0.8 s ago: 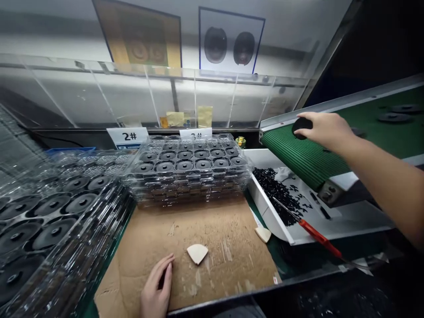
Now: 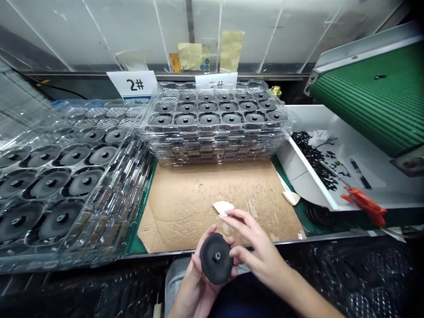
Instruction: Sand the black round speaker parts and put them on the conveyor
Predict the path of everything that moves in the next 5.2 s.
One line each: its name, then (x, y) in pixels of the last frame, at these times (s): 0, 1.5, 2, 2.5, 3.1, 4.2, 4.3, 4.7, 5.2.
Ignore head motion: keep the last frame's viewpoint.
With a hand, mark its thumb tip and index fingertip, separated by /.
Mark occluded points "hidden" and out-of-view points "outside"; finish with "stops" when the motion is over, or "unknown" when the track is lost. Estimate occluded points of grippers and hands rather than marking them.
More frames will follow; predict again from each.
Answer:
black round speaker part: (217, 258) (202, 251) (217, 253) (230, 282) (217, 254) (205, 239) (209, 240) (218, 240) (225, 280)
white wedge-shaped sanding sponge: (223, 208) (209, 269) (232, 234) (223, 245) (227, 213) (218, 250) (210, 214) (232, 254) (215, 240)
left hand: (194, 254)/(213, 229) (204, 256)/(200, 226) (216, 257)/(211, 227) (221, 260)/(239, 267) (195, 264)/(210, 228) (207, 241)/(197, 215) unknown
right hand: (230, 245)/(221, 217) (210, 263)/(191, 255) (243, 255)/(223, 246) (229, 258)/(213, 264) (233, 216)/(226, 206) (225, 253)/(207, 241) (222, 240)/(204, 224) (245, 264)/(228, 255) (232, 253)/(208, 256)

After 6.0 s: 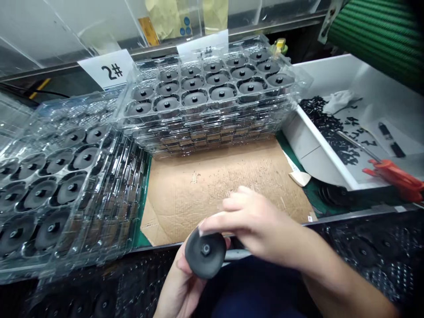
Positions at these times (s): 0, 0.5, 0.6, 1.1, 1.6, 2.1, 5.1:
black round speaker part: (205, 252) (193, 229) (196, 240) (197, 234) (187, 234) (186, 252) (201, 249)
white wedge-shaped sanding sponge: (203, 231) (169, 262) (200, 213) (222, 203) (168, 250) (225, 208) (223, 212)
left hand: (192, 247)/(205, 225) (183, 236)/(212, 239) (181, 238)/(208, 235) (176, 244)/(185, 211) (180, 246)/(182, 217) (158, 262)/(181, 221) (176, 259)/(197, 221)
right hand: (213, 237)/(193, 243) (196, 253)/(172, 259) (212, 216)/(192, 220) (227, 210)/(214, 195) (196, 265)/(174, 251) (229, 209)/(216, 201) (230, 207)/(220, 202)

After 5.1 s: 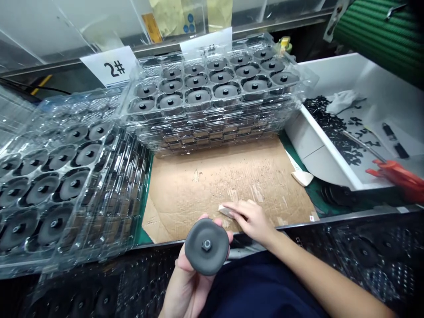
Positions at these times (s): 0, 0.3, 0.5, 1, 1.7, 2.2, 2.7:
black round speaker part: (207, 246) (203, 231) (198, 240) (201, 242) (231, 239) (150, 168) hidden
white wedge-shaped sanding sponge: (227, 211) (186, 240) (232, 228) (231, 206) stops
left hand: (182, 256)/(202, 219) (191, 245)/(194, 219) (178, 250)/(184, 217) (176, 249)/(190, 211) (216, 243)/(223, 240) (123, 169)/(133, 167) unknown
right hand: (234, 207)/(224, 201) (211, 260)/(190, 245) (235, 225)/(220, 219) (240, 208)/(231, 195) (254, 245)/(245, 246) (218, 162)/(219, 169) (224, 154)/(224, 171)

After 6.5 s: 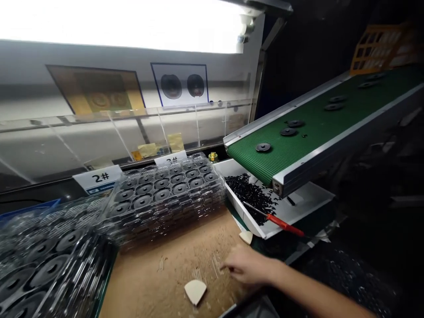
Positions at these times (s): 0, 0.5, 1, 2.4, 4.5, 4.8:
black round speaker part: (263, 148) (258, 147) (204, 224) outside outside (174, 311)
white wedge-shaped sanding sponge: (195, 292) (195, 292) (195, 292) (193, 293) (164, 303) (204, 278)
right hand: (227, 268)/(224, 266) (248, 149)/(250, 141) (210, 232)/(190, 208) (193, 298)/(193, 280) (187, 296)/(173, 286) (207, 273)/(200, 262)

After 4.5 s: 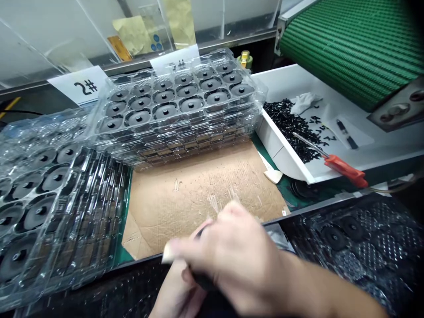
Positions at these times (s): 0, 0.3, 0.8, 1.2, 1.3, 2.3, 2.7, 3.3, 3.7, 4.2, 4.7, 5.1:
black round speaker part: (204, 265) (189, 246) (171, 241) (177, 235) (178, 250) (192, 249) (209, 286) (196, 265) (189, 255) (175, 251) (169, 253) (173, 251)
white wedge-shaped sanding sponge: (169, 254) (220, 206) (218, 197) (198, 213) (166, 237) (187, 229) (200, 222) (214, 214) (174, 236) (193, 214) (206, 228) (158, 281)
left hand: (189, 264)/(209, 219) (170, 258)/(183, 221) (146, 251)/(168, 220) (161, 248)/(175, 220) (170, 246)/(179, 220) (184, 255)/(188, 222) (193, 261)/(211, 245) (176, 274)/(201, 234) (173, 260)/(186, 224) (162, 264)/(176, 226) (147, 269)/(168, 227) (166, 256)/(169, 225)
right hand: (206, 252)/(184, 236) (224, 203)/(217, 192) (220, 204)/(215, 196) (198, 224)/(188, 212) (186, 241)/(169, 225) (215, 250)/(190, 243) (202, 265)/(180, 262) (221, 226)/(201, 215) (207, 232)/(184, 227) (201, 222)/(182, 214) (213, 224)/(204, 219) (160, 289)/(142, 283)

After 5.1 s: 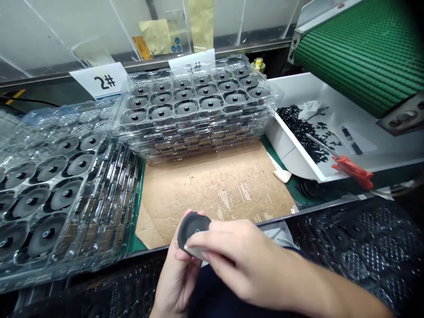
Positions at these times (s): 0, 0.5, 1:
black round speaker part: (195, 234) (208, 237) hidden
white wedge-shaped sanding sponge: (196, 251) (219, 254) (227, 197)
left hand: (190, 237)/(188, 212) (198, 242)/(194, 214) unknown
right hand: (198, 257)/(180, 253) (236, 262)/(221, 265) (242, 202)/(224, 201)

